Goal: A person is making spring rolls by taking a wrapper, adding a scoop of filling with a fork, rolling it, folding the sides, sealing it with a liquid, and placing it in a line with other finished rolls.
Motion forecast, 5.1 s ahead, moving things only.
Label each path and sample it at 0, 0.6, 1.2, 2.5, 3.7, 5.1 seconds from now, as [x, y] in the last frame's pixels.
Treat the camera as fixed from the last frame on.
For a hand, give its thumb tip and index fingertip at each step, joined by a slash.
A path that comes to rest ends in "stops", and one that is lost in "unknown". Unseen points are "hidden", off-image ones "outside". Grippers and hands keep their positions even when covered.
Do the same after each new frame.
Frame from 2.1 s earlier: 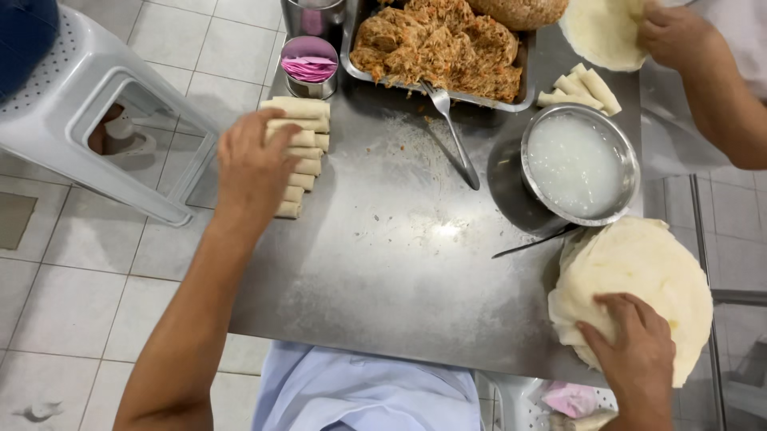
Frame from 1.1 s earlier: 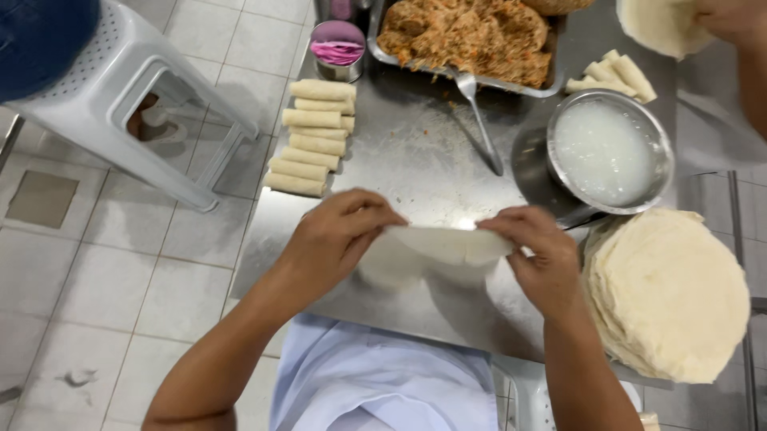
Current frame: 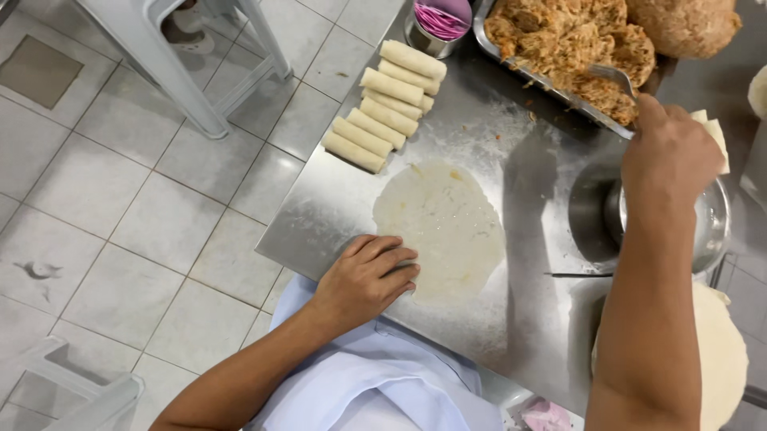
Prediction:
thin wrapper made into a spring roll: [439, 230] [439, 230] [439, 230] [439, 230] [439, 201] [436, 233]
metal fork: [626, 86] [592, 101] [507, 269] [574, 102] [556, 138] [556, 138]
left hand: [414, 283]/[413, 279] [418, 282]/[416, 278] [437, 265]/[449, 244] [424, 294]/[421, 279] [426, 243]/[421, 238] [375, 252]/[375, 274]
right hand: [662, 141]/[640, 114] [613, 129]/[595, 115] [539, 292]/[521, 276] [580, 142]/[574, 104] [454, 247]/[456, 239] [438, 283]/[435, 272]

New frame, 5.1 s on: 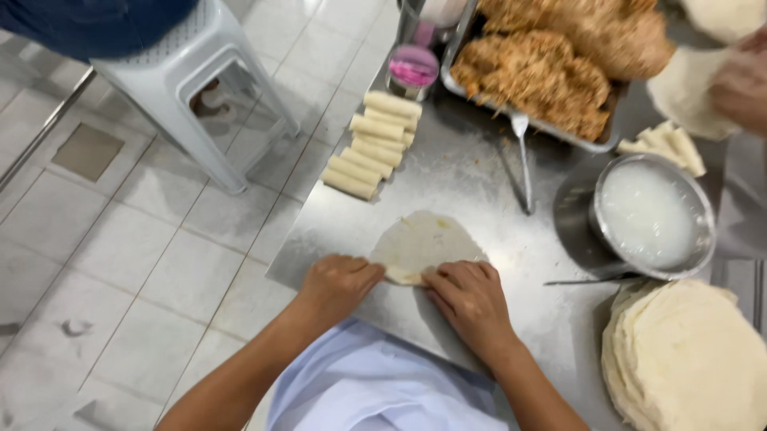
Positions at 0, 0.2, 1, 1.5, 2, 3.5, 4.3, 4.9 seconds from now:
thin wrapper made into a spring roll: [425, 248] [443, 249] [437, 249] [442, 243] [436, 267] stops
left hand: [369, 268]/[370, 288] [430, 286]/[440, 281] [431, 292]/[435, 280] [429, 283]/[440, 271] [431, 301]/[433, 296] [428, 305]/[434, 297] [418, 309]/[425, 289] [422, 270]/[424, 264]
right hand: [431, 294]/[427, 284] [436, 295]/[437, 278] [446, 295]/[442, 284] [616, 221]/[599, 218] [459, 317]/[444, 266] [443, 332]/[439, 274] [430, 328]/[423, 275] [448, 282]/[449, 276]

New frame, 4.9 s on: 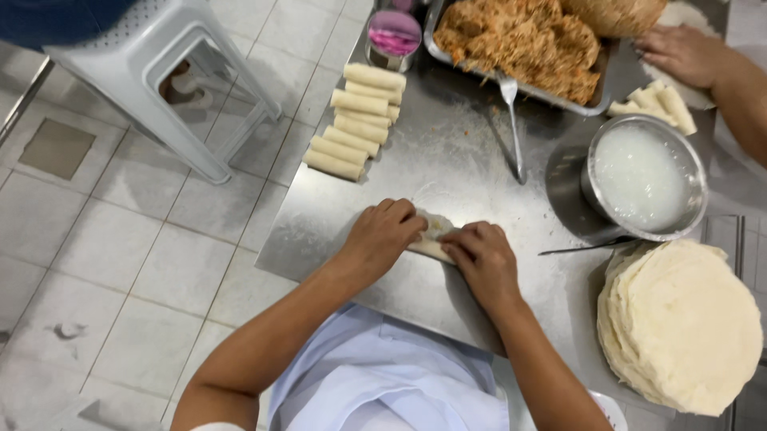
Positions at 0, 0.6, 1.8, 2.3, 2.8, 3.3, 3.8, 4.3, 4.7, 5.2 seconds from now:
thin wrapper made into a spring roll: [431, 237] [444, 224] [437, 226] [364, 102] [365, 109] stops
left hand: [419, 241]/[421, 234] [432, 223]/[432, 219] [438, 231]/[440, 210] [370, 118]/[369, 116] [344, 94]/[343, 72] [324, 137]/[332, 100] [349, 200]/[383, 188] [349, 220]/[404, 216] [381, 247]/[382, 207] [397, 267]/[413, 227]
right hand: [447, 251]/[447, 245] [457, 235]/[462, 222] [439, 244]/[451, 200] [601, 245]/[635, 210] [617, 340]/[653, 310] [653, 328]/[668, 306] unknown

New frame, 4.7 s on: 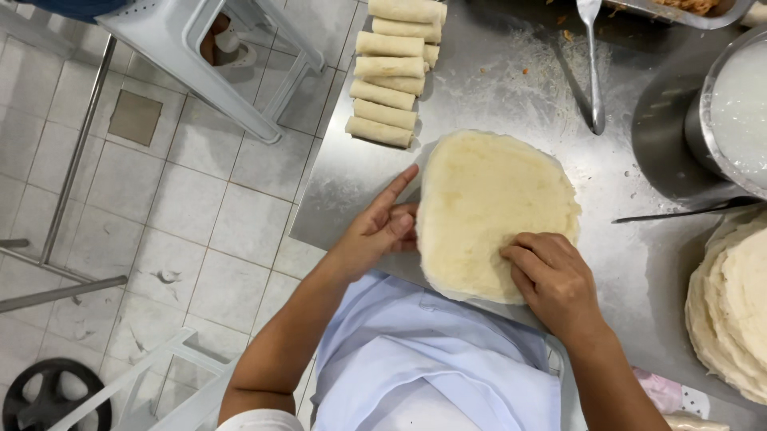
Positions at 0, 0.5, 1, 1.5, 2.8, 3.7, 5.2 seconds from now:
small stack of round wrappers: [497, 215] [500, 205] [496, 177] [492, 213] [487, 213] [496, 189] [484, 200]
round pale wrapper sheet: hidden hidden [492, 172] [493, 221] [734, 210] [763, 310] [763, 310]
left hand: [410, 224]/[413, 178] [424, 248]/[447, 199] [451, 259]/[449, 218] [447, 251]/[440, 250] [424, 206]/[437, 201] [443, 253]/[417, 185] [424, 246]/[413, 178]
right hand: [515, 262]/[507, 257] [542, 279]/[530, 272] [459, 254]/[451, 251] [510, 225]/[508, 222] outside [461, 259]/[457, 253] [535, 183]/[542, 189]

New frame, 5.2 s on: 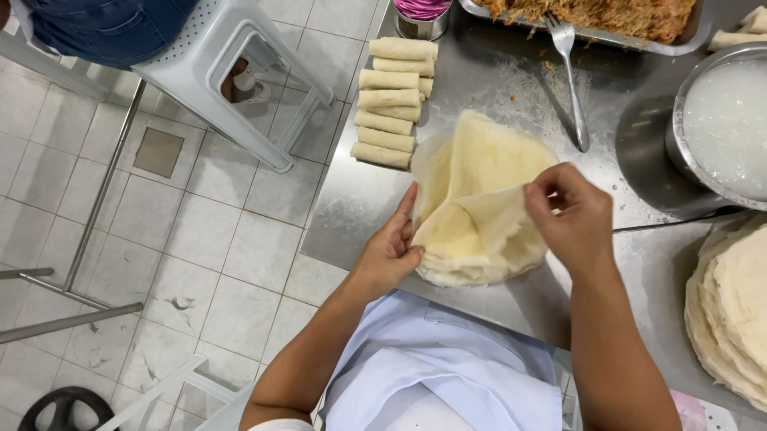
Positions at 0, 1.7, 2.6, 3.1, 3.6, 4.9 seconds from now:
metal fork: [570, 78] [570, 78] [570, 78] [570, 78] outside [531, 231]
small stack of round wrappers: [479, 215] [761, 305] stops
thin round wrapper: [494, 198] outside [510, 146] [470, 198] stops
left hand: [424, 260]/[413, 197] [688, 355]/[728, 243] [440, 194]/[452, 182] [440, 243]/[458, 237] [451, 262]/[451, 246] [464, 264]/[447, 194]
right hand: [524, 197]/[530, 202] outside [542, 234]/[532, 229] [556, 102]/[591, 77] [642, 27]/[645, 25] [569, 246]/[548, 239]

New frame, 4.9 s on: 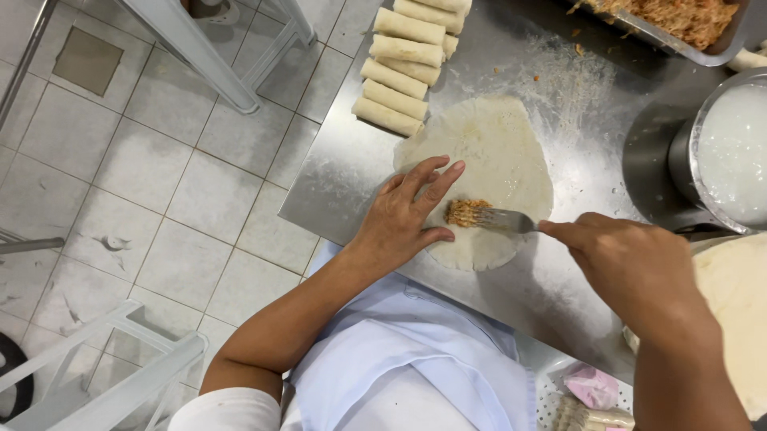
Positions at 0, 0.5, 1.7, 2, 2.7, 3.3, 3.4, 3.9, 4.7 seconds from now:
metal fork: [533, 225] [584, 95] [635, 68] stops
thin round wrapper: [477, 180] [477, 180] [479, 161] [482, 154] [468, 190] [498, 194] [498, 192] [488, 182] [493, 166]
left hand: [457, 248]/[460, 174] [460, 248]/[468, 186] [461, 231]/[459, 214] [462, 216]/[459, 197] [423, 256]/[443, 233] [475, 247]/[486, 239] [481, 246]/[493, 240] [467, 244]/[466, 230] [482, 203]/[483, 193]
right hand: [570, 246]/[548, 235] [610, 147]/[584, 107] [473, 231]/[477, 209] [473, 209]/[472, 195] [502, 253]/[499, 242] [530, 263]/[531, 251] [524, 256]/[524, 243] [494, 241]/[494, 230] [510, 207]/[517, 199]

